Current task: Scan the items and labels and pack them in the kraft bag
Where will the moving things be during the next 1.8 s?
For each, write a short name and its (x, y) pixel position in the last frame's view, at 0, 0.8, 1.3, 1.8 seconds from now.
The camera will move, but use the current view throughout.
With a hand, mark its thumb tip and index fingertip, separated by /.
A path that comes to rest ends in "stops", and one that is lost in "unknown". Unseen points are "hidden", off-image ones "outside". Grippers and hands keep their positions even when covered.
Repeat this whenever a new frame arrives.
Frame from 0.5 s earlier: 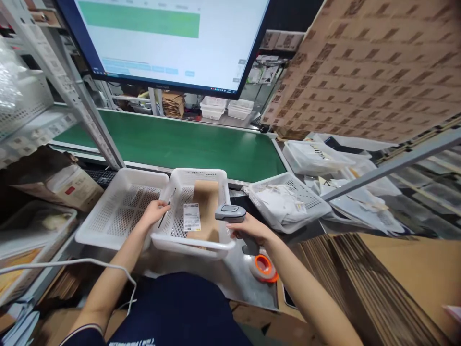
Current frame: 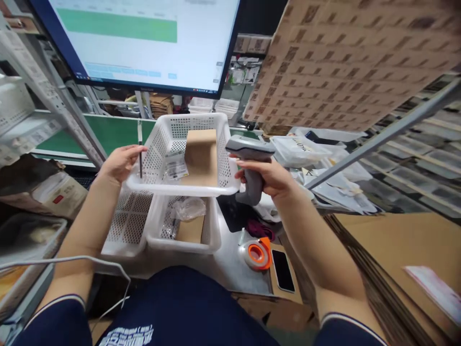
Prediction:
gray barcode scanner: (212, 204) (193, 201) (193, 195) (193, 188)
white perforated plastic basket: (186, 156) (187, 211) stops
thin black pen: (140, 159) (170, 200) (158, 197) (166, 192)
brown kraft bag: (201, 160) (198, 214) stops
white printed shipping label: (176, 167) (179, 188) (159, 178) (163, 175)
left hand: (145, 149)/(145, 152) (176, 190)/(174, 192) (163, 188)/(161, 187) (171, 185)/(164, 183)

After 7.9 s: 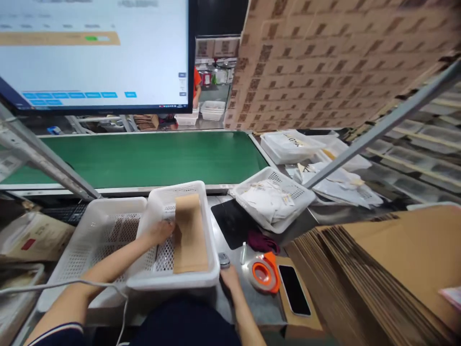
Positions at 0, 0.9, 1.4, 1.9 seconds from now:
gray barcode scanner: (224, 261) (224, 279) (224, 306) hidden
white envelope card: hidden (167, 220) (187, 260) (217, 265)
left hand: (171, 232)/(173, 229) (160, 210)/(164, 205) (195, 231)/(202, 216) (193, 260)/(184, 250)

